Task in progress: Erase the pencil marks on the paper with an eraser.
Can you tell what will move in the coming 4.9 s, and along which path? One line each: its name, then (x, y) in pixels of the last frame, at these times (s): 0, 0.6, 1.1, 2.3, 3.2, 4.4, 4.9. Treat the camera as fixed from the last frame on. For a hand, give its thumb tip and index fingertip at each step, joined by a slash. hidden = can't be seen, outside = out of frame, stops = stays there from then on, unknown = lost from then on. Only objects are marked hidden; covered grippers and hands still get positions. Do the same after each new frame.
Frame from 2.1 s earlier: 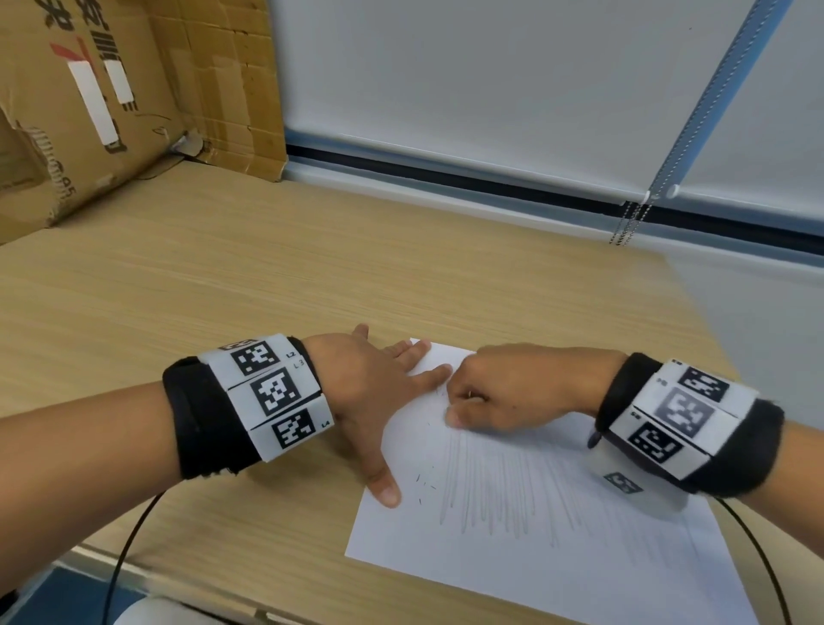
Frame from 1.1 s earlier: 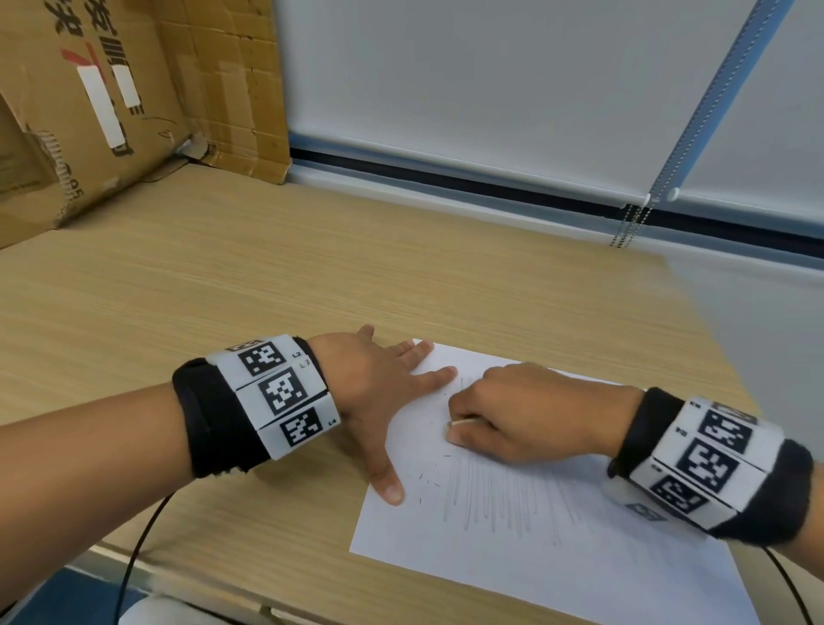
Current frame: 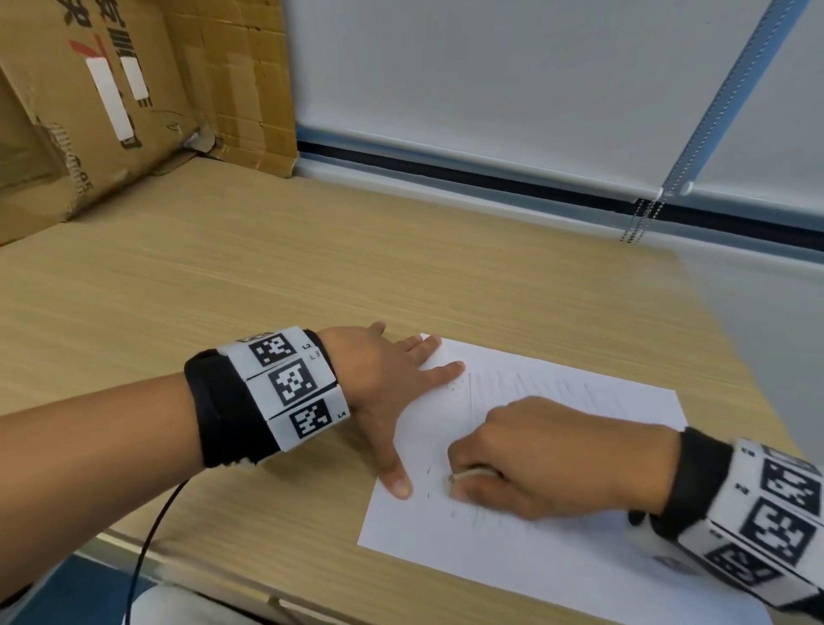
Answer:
small white eraser: (467, 474) (472, 464) (472, 358) (479, 374) (472, 423) (474, 467) (477, 468)
right hand: (447, 477)/(488, 481) (449, 475)/(488, 480) (457, 364)/(484, 373) (463, 377)/(503, 385) (458, 424)/(501, 429) (452, 467)/(500, 470) (454, 471)/(501, 473)

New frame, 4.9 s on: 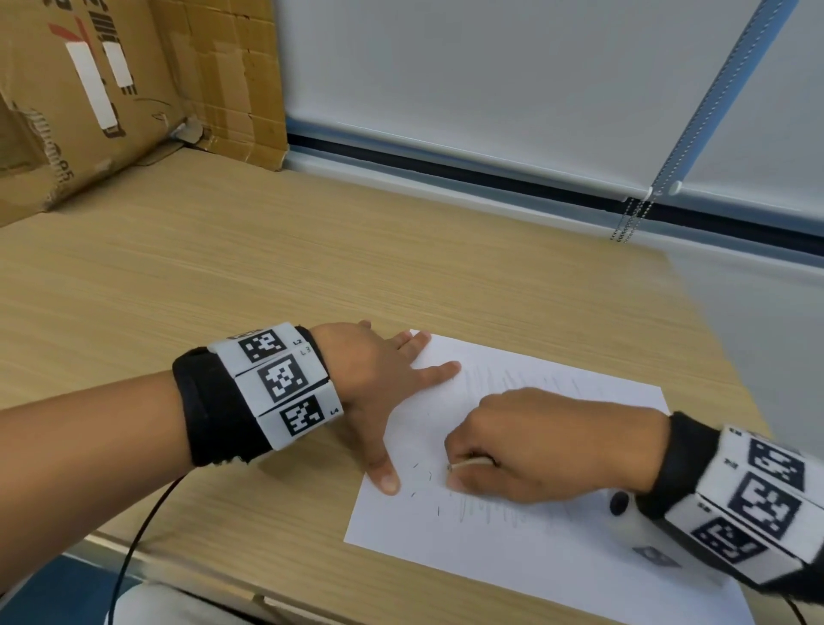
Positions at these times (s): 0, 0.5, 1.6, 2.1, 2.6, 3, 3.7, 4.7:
small white eraser: (465, 464) (464, 449) (475, 437) (541, 481) (543, 481) (552, 478) (553, 475) (493, 360)
left hand: (381, 490)/(457, 356) (382, 488)/(457, 355) (384, 488)/(446, 348) (376, 488)/(430, 351) (408, 543)/(451, 427) (419, 528)/(448, 415) (476, 478)/(488, 392) (433, 450)/(452, 350)
right hand: (441, 466)/(488, 468) (445, 453)/(493, 455) (458, 441)/(502, 446) (536, 491)/(545, 497) (536, 493)/(568, 511) (536, 493)/(573, 511) (536, 485)/(569, 496) (500, 364)/(498, 370)

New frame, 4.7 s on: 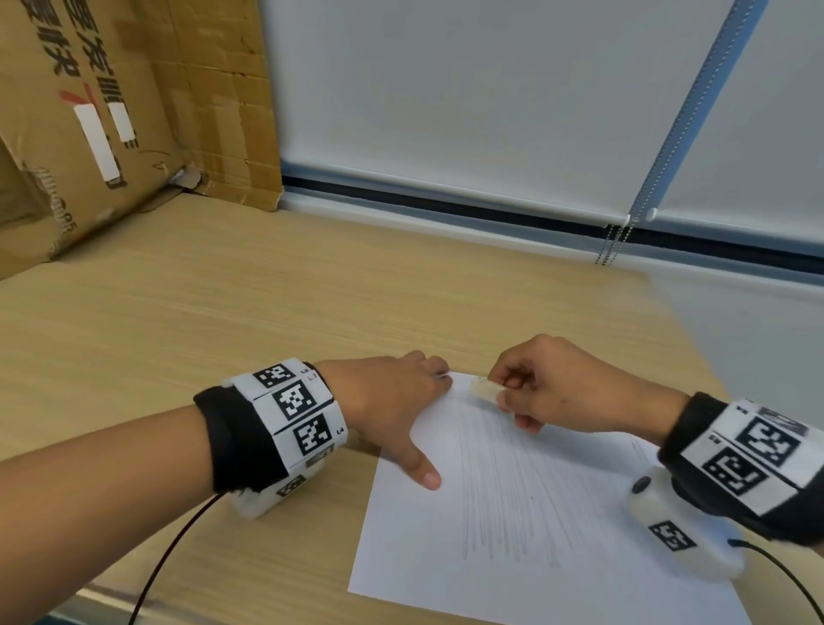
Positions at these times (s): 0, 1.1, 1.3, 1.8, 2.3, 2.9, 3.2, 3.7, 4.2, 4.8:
small white eraser: (488, 390) (459, 386) (449, 403) (454, 416) (462, 395) (460, 392) (464, 388) (465, 413) (465, 408) (460, 418)
left hand: (434, 484)/(449, 381) (423, 497)/(455, 371) stops
right hand: (495, 393)/(494, 400) (454, 384)/(480, 391) (445, 398)/(469, 403) (452, 411)/(481, 417) (457, 393)/(486, 399) (456, 390)/(481, 392) (457, 388)/(480, 390) (458, 412)/(480, 412) (460, 410)/(483, 410) (452, 423)/(471, 421)

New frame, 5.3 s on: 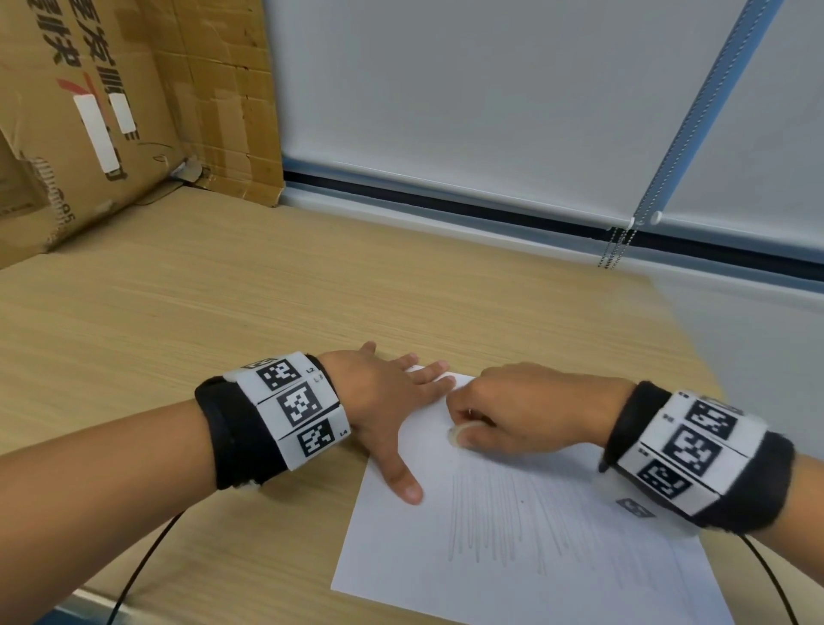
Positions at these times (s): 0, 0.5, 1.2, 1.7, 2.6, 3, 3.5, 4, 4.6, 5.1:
small white eraser: (457, 433) (460, 464) (464, 461) (458, 400) (450, 460) (444, 490) (450, 494) (449, 532) (458, 520) (454, 431)
left hand: (411, 501)/(454, 374) (410, 499)/(451, 374) (410, 499)/(451, 373) (410, 500)/(456, 373) (412, 500)/(451, 374) (411, 499)/(451, 374) (411, 503)/(450, 369) (413, 567)/(457, 405) (413, 567)/(458, 405) (413, 565)/(457, 394)
right hand: (448, 437)/(475, 435) (450, 467)/(472, 462) (456, 457)/(482, 457) (452, 401)/(473, 400) (441, 465)/(473, 462) (437, 497)/(465, 490) (439, 501)/(472, 497) (440, 532)/(474, 528) (447, 527)/(482, 524) (449, 432)/(486, 434)

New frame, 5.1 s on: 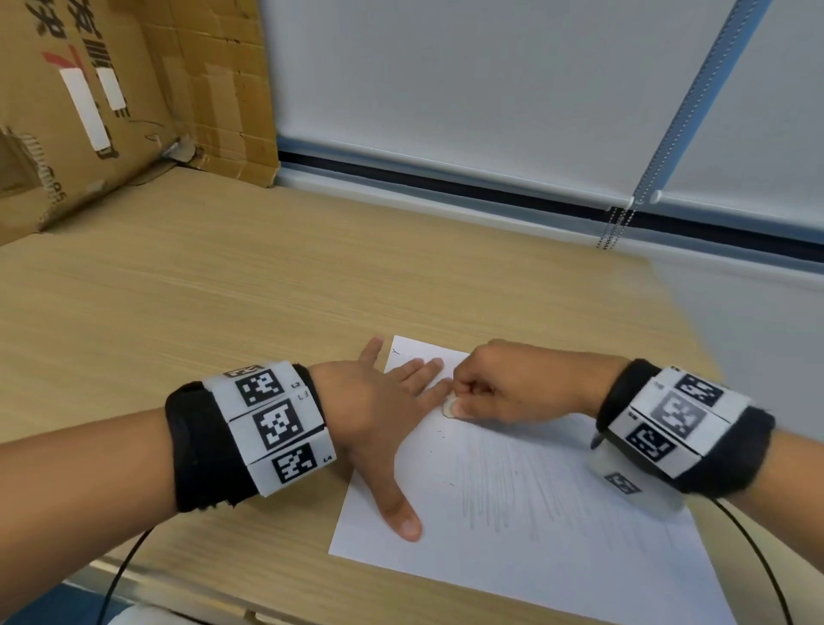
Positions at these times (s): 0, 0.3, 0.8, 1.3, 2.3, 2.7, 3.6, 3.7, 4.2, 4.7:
small white eraser: (449, 406) (452, 415) (458, 376) (465, 371) (457, 421) (461, 475) (463, 476) (464, 468) (466, 463) (467, 475)
right hand: (445, 407)/(482, 409) (448, 412)/(483, 414) (453, 376)/(485, 384) (459, 373)/(484, 379) (450, 424)/(486, 425) (456, 478)/(490, 468) (450, 481)/(487, 475) (453, 474)/(490, 468) (458, 468)/(494, 466) (462, 481)/(494, 477)

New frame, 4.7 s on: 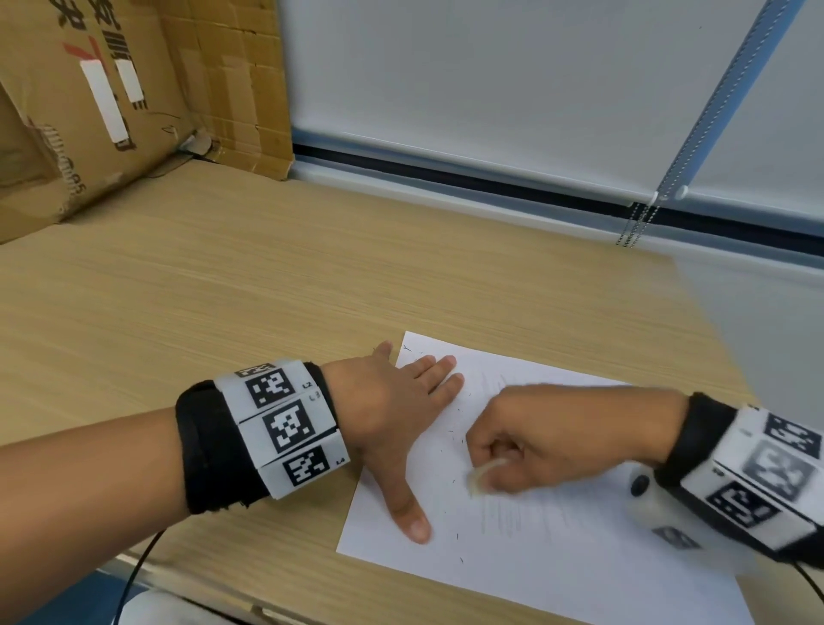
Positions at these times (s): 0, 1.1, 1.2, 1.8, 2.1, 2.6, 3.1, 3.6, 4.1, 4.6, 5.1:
small white eraser: (479, 477) (481, 401) (485, 388) (487, 411) (483, 427) (483, 464) (461, 500) (484, 508) (489, 473) (490, 402) (488, 360)
left hand: (415, 534)/(461, 369) (415, 534)/(459, 366) (417, 532)/(461, 366) (417, 532)/(471, 369) (417, 535)/(479, 376) (415, 534)/(480, 378) (418, 532)/(478, 378) (415, 532)/(475, 377) (415, 533)/(476, 376) (415, 534)/(467, 370) (415, 533)/(468, 370)
right hand: (473, 483)/(507, 480) (474, 398)/(506, 402) (476, 391)/(507, 396) (476, 417)/(510, 417) (472, 430)/(508, 431) (471, 465)/(510, 464) (448, 497)/(491, 502) (472, 502)/(510, 505) (481, 479)/(524, 482) (485, 402)/(516, 407) (481, 361)/(509, 369)

